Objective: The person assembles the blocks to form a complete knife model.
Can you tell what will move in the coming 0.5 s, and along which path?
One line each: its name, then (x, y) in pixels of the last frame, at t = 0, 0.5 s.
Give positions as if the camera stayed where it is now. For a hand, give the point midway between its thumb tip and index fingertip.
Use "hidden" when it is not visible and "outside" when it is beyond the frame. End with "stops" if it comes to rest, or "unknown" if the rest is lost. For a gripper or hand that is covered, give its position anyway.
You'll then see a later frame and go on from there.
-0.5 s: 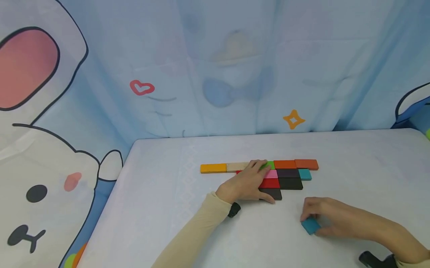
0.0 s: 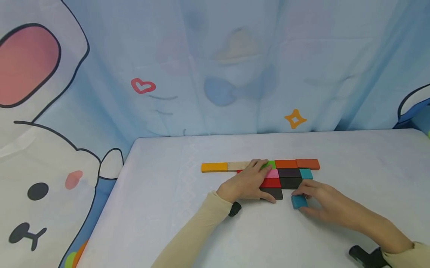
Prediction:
small teal square block: (299, 201) (290, 195)
right hand: (304, 203) (296, 197)

